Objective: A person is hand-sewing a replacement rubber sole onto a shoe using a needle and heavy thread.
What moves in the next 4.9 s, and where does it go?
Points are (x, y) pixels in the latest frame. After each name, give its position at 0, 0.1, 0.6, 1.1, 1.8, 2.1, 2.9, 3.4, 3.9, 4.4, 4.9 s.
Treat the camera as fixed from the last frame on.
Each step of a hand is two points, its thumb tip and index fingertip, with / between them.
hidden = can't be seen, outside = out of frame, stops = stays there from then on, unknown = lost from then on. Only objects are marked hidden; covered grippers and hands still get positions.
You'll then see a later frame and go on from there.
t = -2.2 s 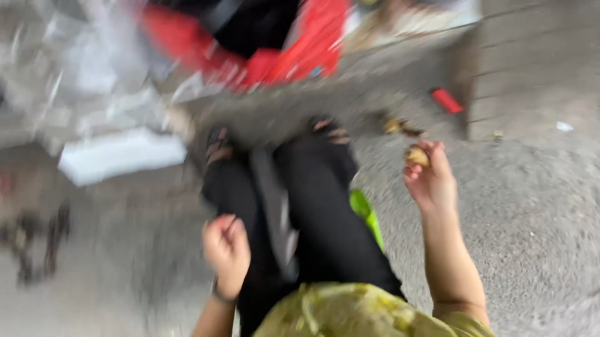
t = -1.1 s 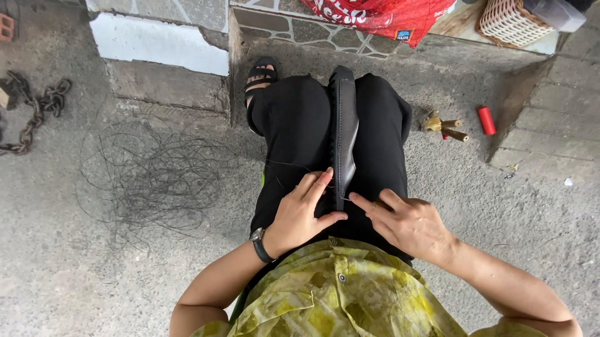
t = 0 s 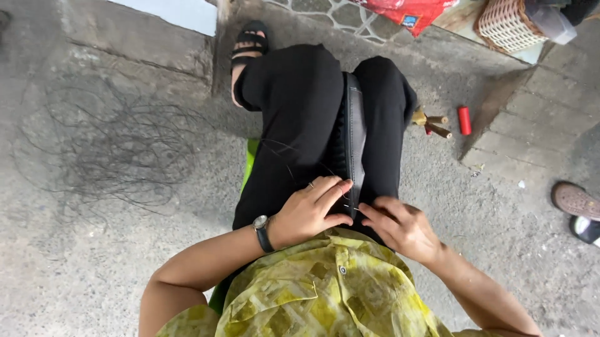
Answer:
black rubber-soled sandal: (352, 145) (350, 145) (354, 156) (363, 180) (360, 165) (358, 159) (344, 149) (347, 150) (346, 150) (346, 159) (348, 160)
wooden-handled stitching awl: (373, 212) (369, 212) (380, 237) (410, 276) (386, 246) (385, 233) (397, 227) (535, 196) (431, 234) (386, 229) (379, 229)
heavy black sewing thread: (292, 157) (291, 155) (301, 218) (305, 231) (335, 225) (347, 227) (332, 207) (426, 176) (382, 192) (389, 209) (389, 209)
left hand: (355, 221)/(352, 182) (352, 221)/(348, 182) (357, 298)/(358, 274) (213, 258)/(249, 254) (333, 252)/(340, 229) (347, 263)/(350, 257) (335, 214)/(337, 195) (351, 229)/(342, 176) (354, 220)/(354, 166) (353, 239)/(341, 177) (348, 238)/(341, 177)
right hand: (367, 222)/(362, 208) (365, 223)/(356, 210) (359, 256)/(342, 238) (389, 256)/(372, 250) (358, 229)/(349, 226) (364, 217)/(356, 214) (396, 226)/(371, 210) (526, 186)/(533, 160) (421, 243)/(415, 216) (380, 237)/(361, 219) (379, 233)/(353, 219)

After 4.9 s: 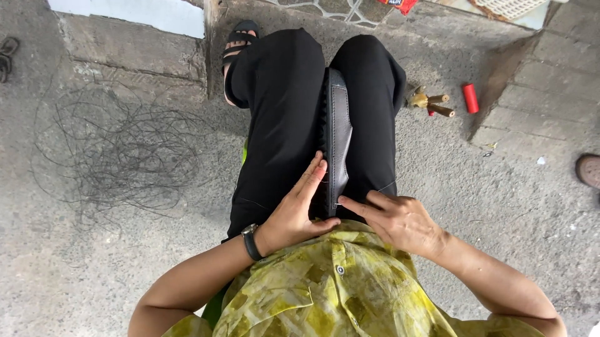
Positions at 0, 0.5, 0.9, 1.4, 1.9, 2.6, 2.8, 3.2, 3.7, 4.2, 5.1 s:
wooden-handled stitching awl: (367, 208) (373, 218) (356, 205) (352, 208) (390, 227) (382, 235) (379, 232) (374, 227) (438, 242) (380, 227) (367, 203)
heavy black sewing thread: (384, 187) (384, 187) (261, 204) (326, 201) (384, 194) (348, 230) (376, 215) (386, 189) (366, 220) (338, 220) (318, 191)
left hand: (340, 221)/(327, 159) (343, 225)/(333, 168) (335, 224)/(323, 181) (328, 212)/(322, 195) (341, 221)/(349, 206) (363, 253)/(354, 251) (349, 241)/(334, 193) (334, 228)/(311, 219) (336, 226)/(311, 221) (326, 213)/(322, 211) (335, 211)/(327, 175)
right hand: (369, 212)/(340, 200) (375, 216)/(346, 206) (354, 218)/(347, 199) (347, 216)/(339, 204) (406, 234)/(364, 218) (353, 240)/(349, 235) (546, 240)/(555, 214) (364, 227)/(352, 208) (426, 242)/(417, 228) (356, 220)/(348, 217) (370, 204)/(344, 196)

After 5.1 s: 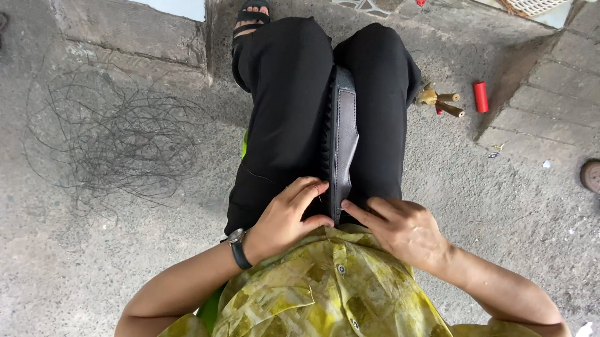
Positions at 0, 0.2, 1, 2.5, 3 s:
black rubber-soled sandal: (341, 145) (343, 146) (329, 158) (346, 156) (344, 146)
wooden-handled stitching awl: (369, 213) (371, 218) (362, 228) (382, 248) (364, 216)
heavy black sewing thread: (319, 195) (321, 198) (325, 238) (342, 233) (312, 176)
left hand: (336, 220)/(329, 182) (338, 221)/(332, 186) (325, 252)/(322, 248) (333, 223)/(329, 234) (296, 122)/(298, 140)
right hand: (372, 215)/(346, 205) (382, 220)/(349, 206) (353, 229)/(349, 215) (366, 239)/(358, 229) (360, 224)/(348, 201)

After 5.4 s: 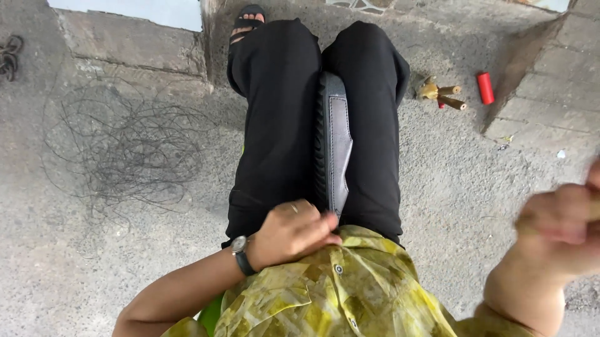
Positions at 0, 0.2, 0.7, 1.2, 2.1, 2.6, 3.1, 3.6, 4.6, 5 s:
black rubber-soled sandal: (334, 148) (334, 148) (335, 146) (334, 148) (334, 151) (333, 150) (332, 153) (338, 137) stops
wooden-handled stitching awl: (548, 227) (372, 227) (362, 219) (367, 208) (348, 210) (360, 218) (408, 226) (383, 229) (380, 220) (386, 224)
heavy black sewing thread: (375, 220) (322, 218) (312, 176) (322, 190) (319, 204) (268, 206) (317, 217) (326, 196) (320, 171) (320, 190)
left hand: (341, 237)/(327, 218) (329, 226)/(309, 228) (289, 110)/(291, 143) (331, 218)/(324, 184) (323, 218)/(318, 197) (336, 228)/(335, 229) (329, 231)/(306, 216) (318, 179)/(336, 199) (312, 160)/(331, 189) (307, 148)/(323, 179)
right hand: (574, 200)/(564, 193) (363, 234)/(363, 205) (353, 220)/(346, 206) (372, 213)/(344, 199) (346, 217)/(339, 202) (366, 229)/(354, 216) (402, 229)/(406, 214) (362, 234)/(354, 225) (357, 230)/(348, 216) (358, 228)/(349, 222)

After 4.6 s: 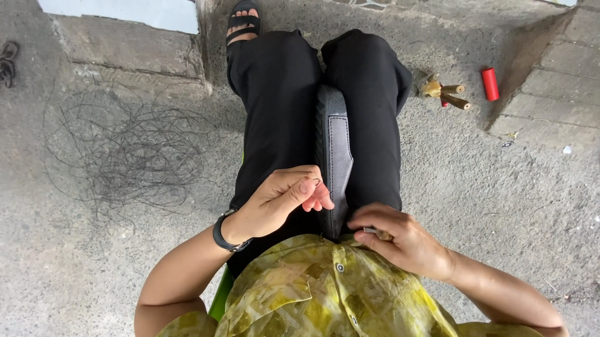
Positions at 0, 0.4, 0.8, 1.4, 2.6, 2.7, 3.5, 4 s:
wooden-handled stitching awl: (380, 234) (385, 238) (356, 215) (366, 218) (381, 220) (363, 219) (348, 220) (345, 220)
heavy black sewing thread: (319, 187) (319, 206) (289, 174) (319, 193) (295, 194) (303, 208) (314, 210) (316, 210)
left hand: (309, 183)/(330, 208) (304, 169)/(321, 197) (267, 126)/(255, 132) (332, 231)/(322, 175) (313, 208)/(300, 181) (310, 212)/(300, 181) (328, 234)/(320, 187) (317, 225)/(315, 209)
right hand: (356, 243)/(348, 229) (357, 241)/(348, 236) (356, 225)/(342, 203) (366, 217)/(339, 206) (391, 225)/(361, 212) (370, 223)/(345, 212) (346, 224)/(336, 215) (342, 226)/(337, 217)

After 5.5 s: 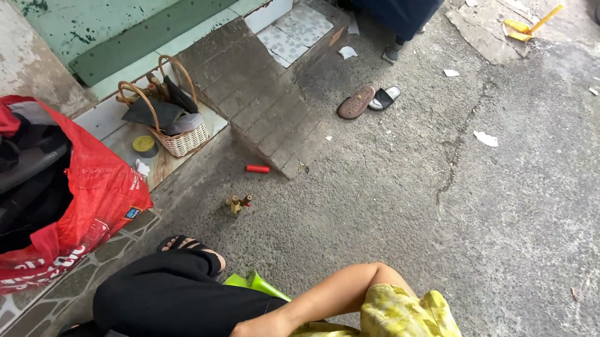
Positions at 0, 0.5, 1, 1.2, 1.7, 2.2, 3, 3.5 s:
black rubber-soled sandal: hidden outside (179, 318) outside outside outside outside outside
wooden-handled stitching awl: hidden hidden (278, 291) outside outside outside outside outside
heavy black sewing thread: hidden hidden (241, 305) outside outside outside outside outside

